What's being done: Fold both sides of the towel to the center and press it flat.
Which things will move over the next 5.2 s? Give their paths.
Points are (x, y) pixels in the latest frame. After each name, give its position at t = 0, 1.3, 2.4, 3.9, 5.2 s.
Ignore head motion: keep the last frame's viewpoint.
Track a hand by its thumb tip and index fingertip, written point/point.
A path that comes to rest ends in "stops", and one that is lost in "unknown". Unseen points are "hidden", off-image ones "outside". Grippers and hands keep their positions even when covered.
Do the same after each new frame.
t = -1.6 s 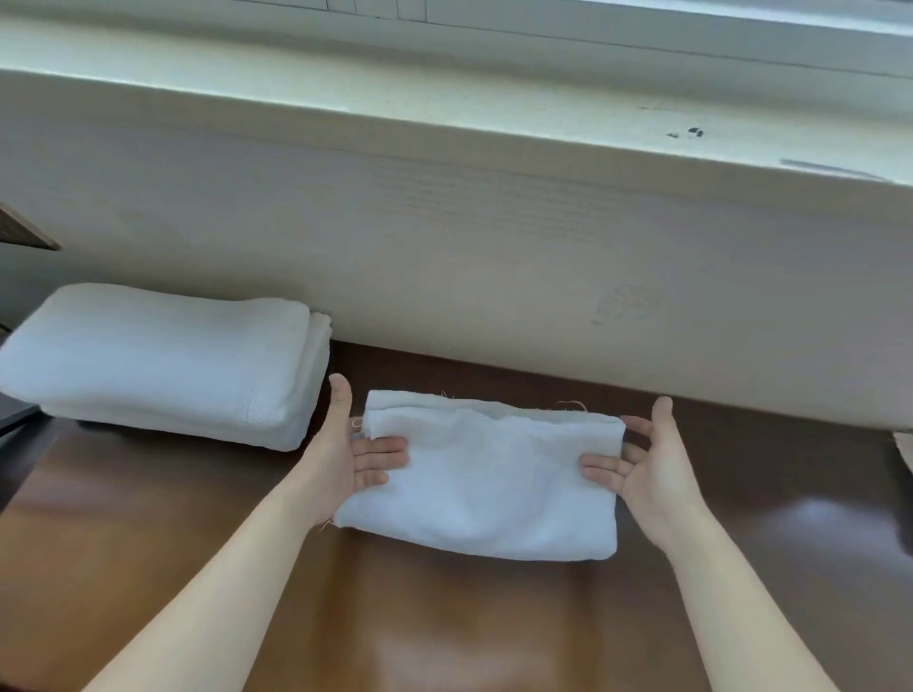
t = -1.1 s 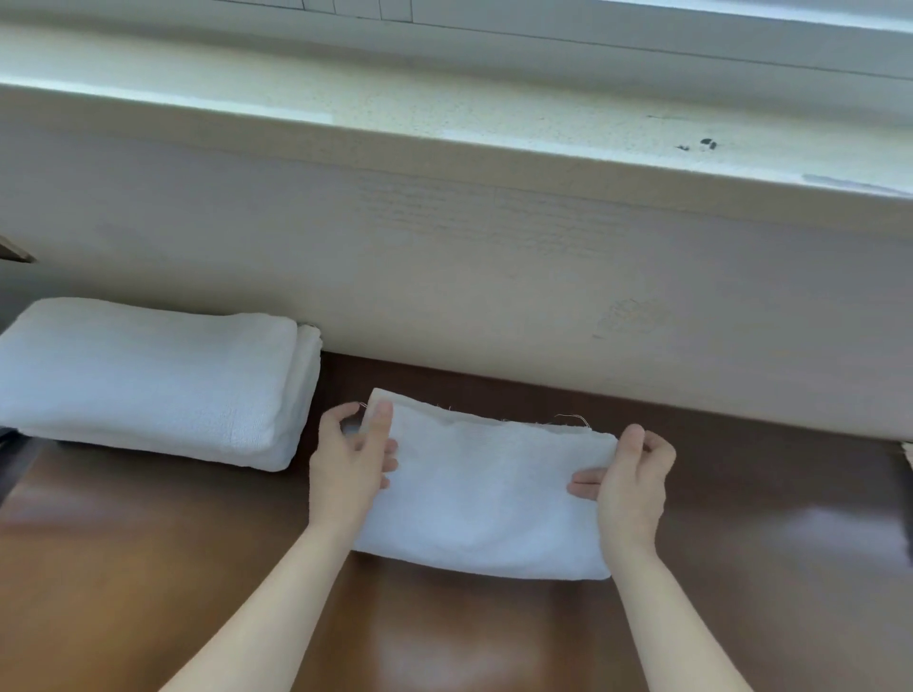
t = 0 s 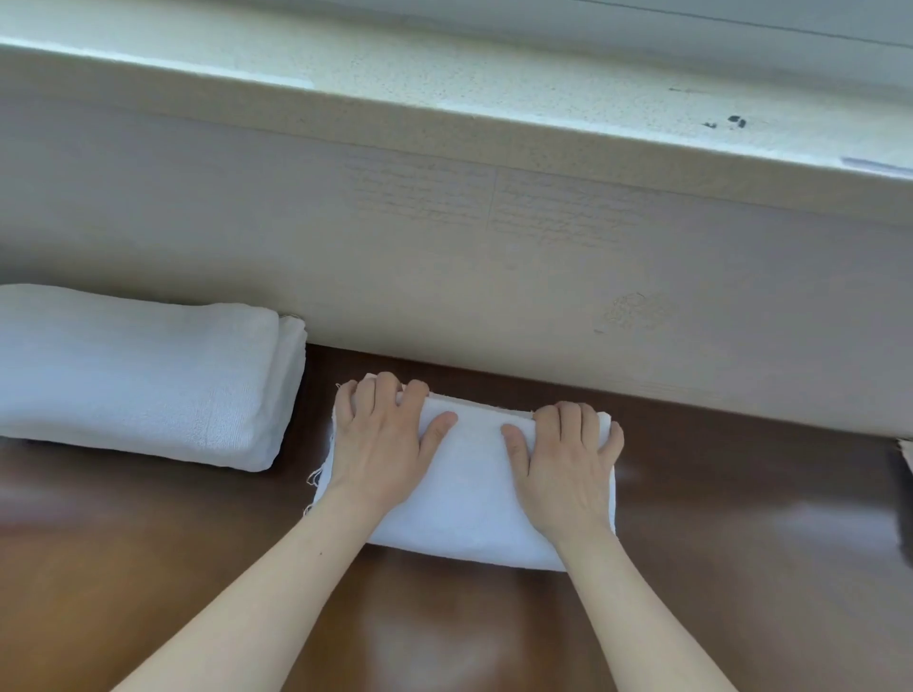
white towel: (471, 478) (470, 481) (468, 482) (467, 485) (500, 517)
left hand: (439, 411)/(410, 403) (465, 460)/(454, 403) (428, 478)/(417, 414) (383, 454)/(361, 410) (417, 450)/(394, 476)
right hand: (519, 425)/(542, 431) (500, 469)/(513, 420) (505, 481)/(518, 428) (538, 477)/(562, 428) (577, 486)/(579, 438)

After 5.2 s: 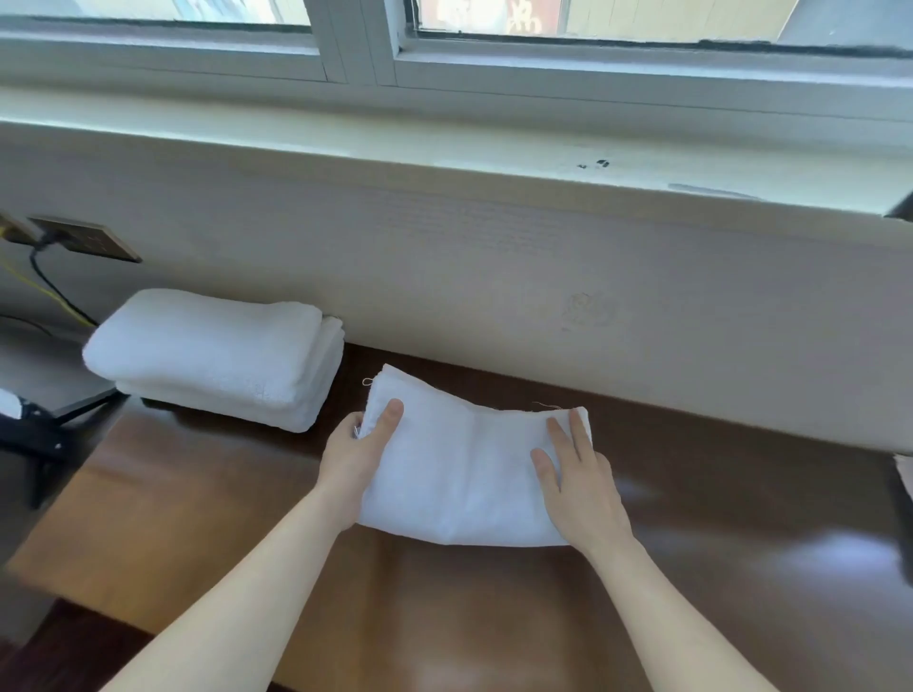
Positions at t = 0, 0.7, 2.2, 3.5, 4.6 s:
white towel: (471, 468) (272, 407) (23, 261) (103, 303) (108, 297)
left hand: (403, 399)/(392, 429) (213, 311)/(272, 340) (80, 230)/(97, 251) (120, 261)/(151, 297) (177, 288)/(215, 267)
right hand: (539, 452)/(549, 418) (449, 375)/(472, 338) (211, 273)/(247, 258) (259, 280)/(305, 277) (211, 301)/(250, 277)

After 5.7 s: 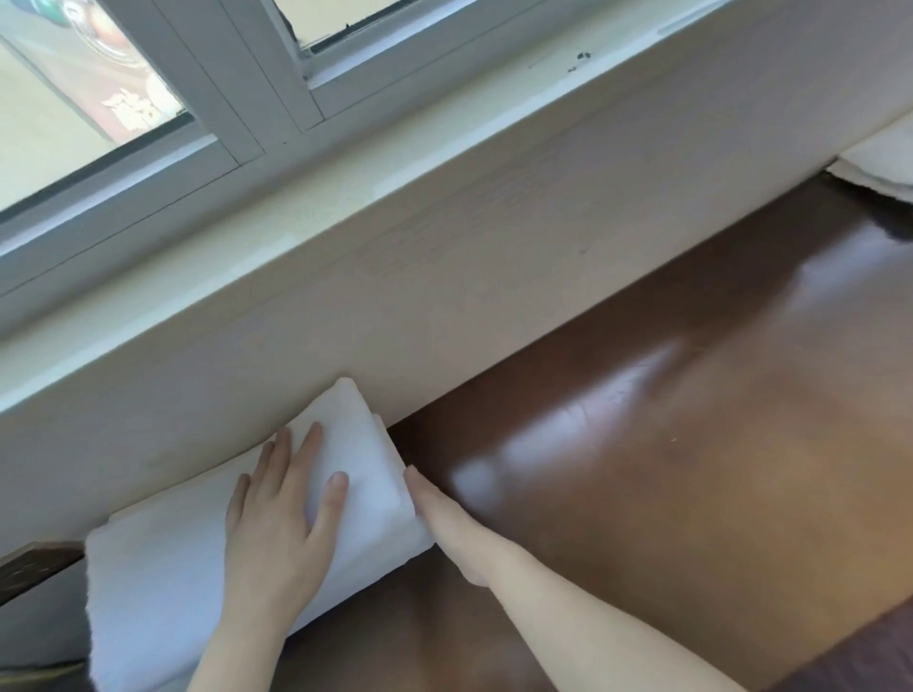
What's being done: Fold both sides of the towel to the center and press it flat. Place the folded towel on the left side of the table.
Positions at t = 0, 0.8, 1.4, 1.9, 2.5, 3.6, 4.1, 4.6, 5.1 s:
white towel: (250, 549) (248, 533) (207, 584) (305, 505) stops
left hand: (330, 475)/(312, 427) (295, 504)/(268, 454) (330, 482)/(311, 421) (896, 460)/(784, 357) outside outside outside outside (842, 348)/(792, 367)
right hand: (411, 458)/(410, 460) (369, 428)/(366, 418) (442, 444)/(441, 430) (895, 428)/(867, 363) outside outside outside outside outside

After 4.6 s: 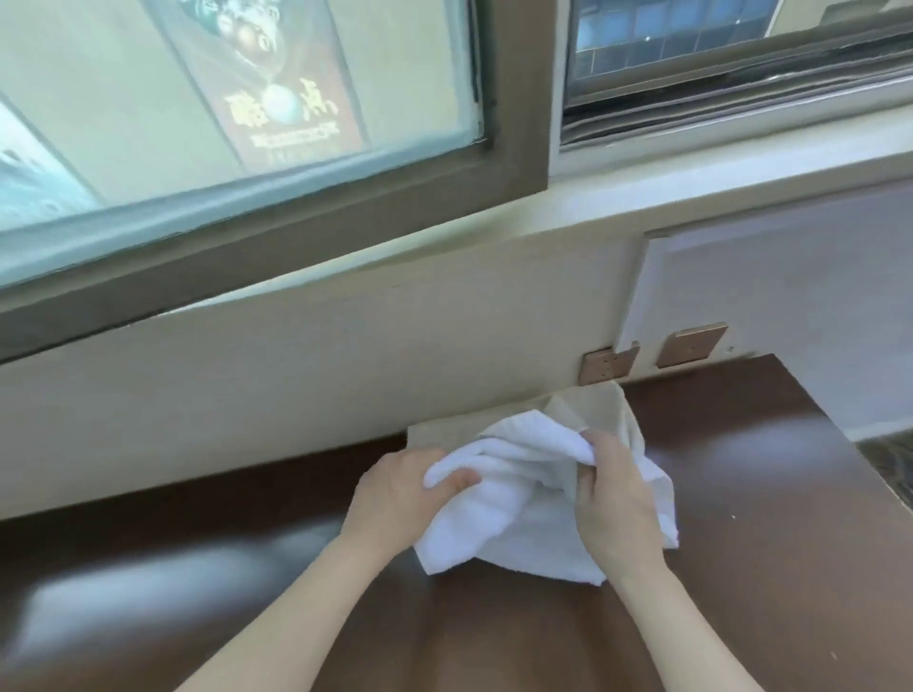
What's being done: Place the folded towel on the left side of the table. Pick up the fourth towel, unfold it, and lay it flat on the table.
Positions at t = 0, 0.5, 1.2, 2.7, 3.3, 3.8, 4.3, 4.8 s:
white towel: (531, 497) outside outside (110, 670) (119, 652) (93, 650) (65, 665) (110, 651)
left hand: (472, 462)/(439, 496) outside outside outside (21, 651)/(25, 600) outside outside/(42, 632) outside/(45, 653)
right hand: (590, 460)/(579, 443) (107, 624)/(103, 599) outside (251, 604)/(244, 576) (201, 634)/(257, 574) (263, 653)/(283, 615) outside/(236, 680) (211, 637)/(250, 583)

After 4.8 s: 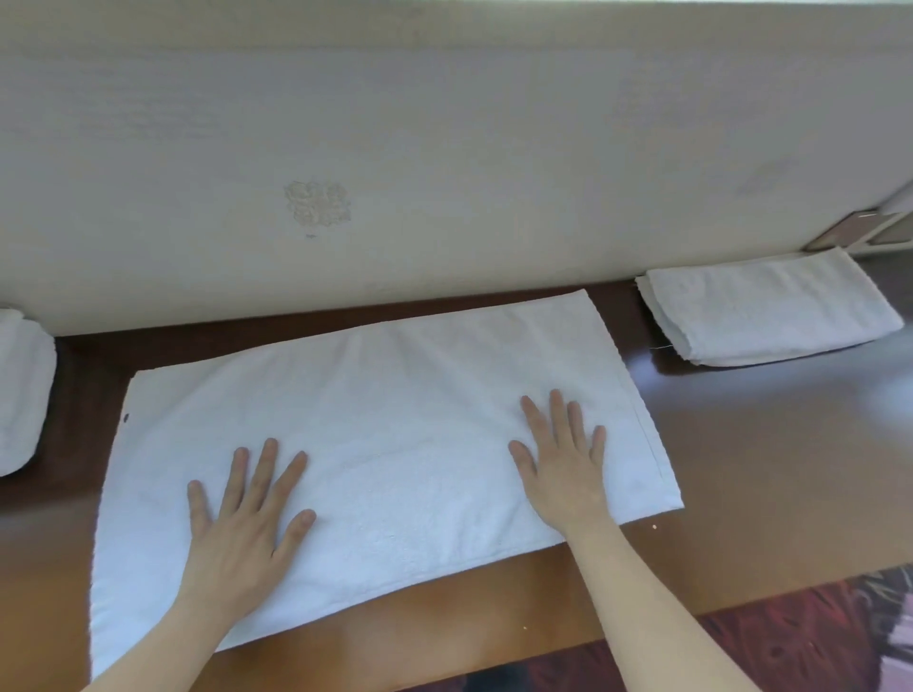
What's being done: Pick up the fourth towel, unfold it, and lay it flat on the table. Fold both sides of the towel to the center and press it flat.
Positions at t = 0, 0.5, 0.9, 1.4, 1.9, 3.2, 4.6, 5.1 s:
white towel: (385, 457) (382, 466) (392, 459) (400, 455) (396, 459) (448, 428) (253, 493) (250, 488)
left hand: (303, 511)/(294, 459) (286, 444)/(272, 397) (194, 421)/(173, 382) (335, 432)/(320, 388) (453, 473)/(442, 424) (636, 374)/(625, 367) (168, 402)/(162, 388) (139, 412)/(141, 380)
right hand: (520, 441)/(531, 399) (440, 410)/(460, 365) (483, 381)/(501, 343) (499, 357)/(518, 323) (551, 432)/(563, 391) (662, 440)/(671, 458) (103, 539)/(130, 567) (86, 566)/(101, 593)

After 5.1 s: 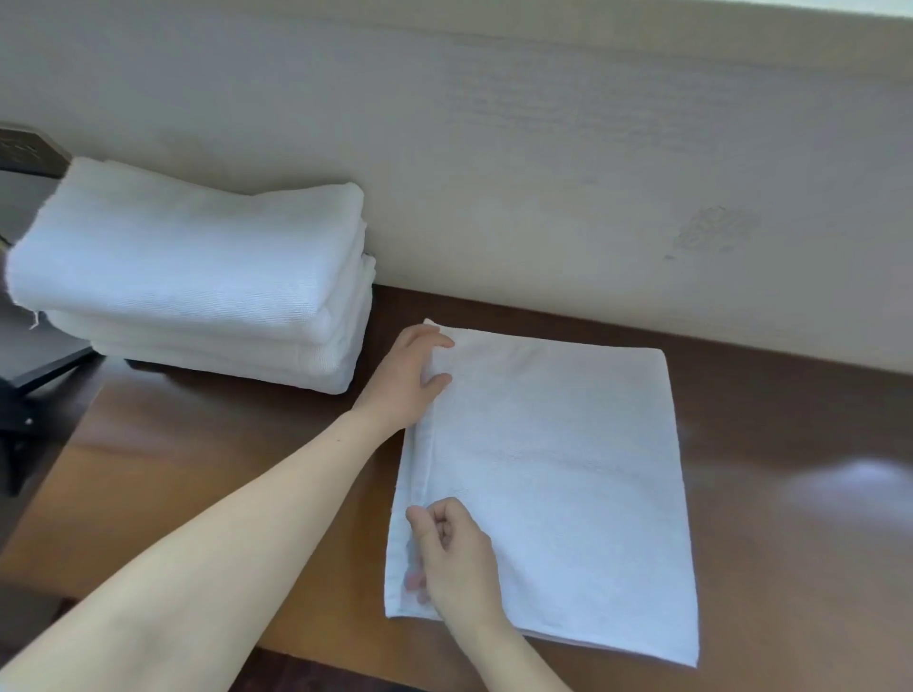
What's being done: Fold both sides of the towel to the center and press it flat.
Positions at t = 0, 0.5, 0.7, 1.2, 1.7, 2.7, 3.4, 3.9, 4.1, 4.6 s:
white towel: (545, 485) (535, 477) (536, 482) (542, 482) (551, 496) (560, 548) (565, 558) (569, 531) (564, 493) (560, 449)
left hand: (444, 375)/(452, 346) (462, 387)/(444, 339) (477, 445)/(459, 392) (444, 566)/(423, 503) (487, 549)/(480, 484) outside/(490, 637) outside/(474, 685) (484, 533)/(475, 529) (467, 432)/(468, 426) (474, 362)/(477, 363)
right hand: (413, 506)/(418, 534) (556, 501)/(568, 460) (567, 510)/(586, 464) (655, 528)/(677, 497) (613, 572)/(635, 522) outside/(618, 648) outside/(631, 685) (672, 552)/(678, 556) (684, 469)/(686, 479) (659, 389)/(668, 401)

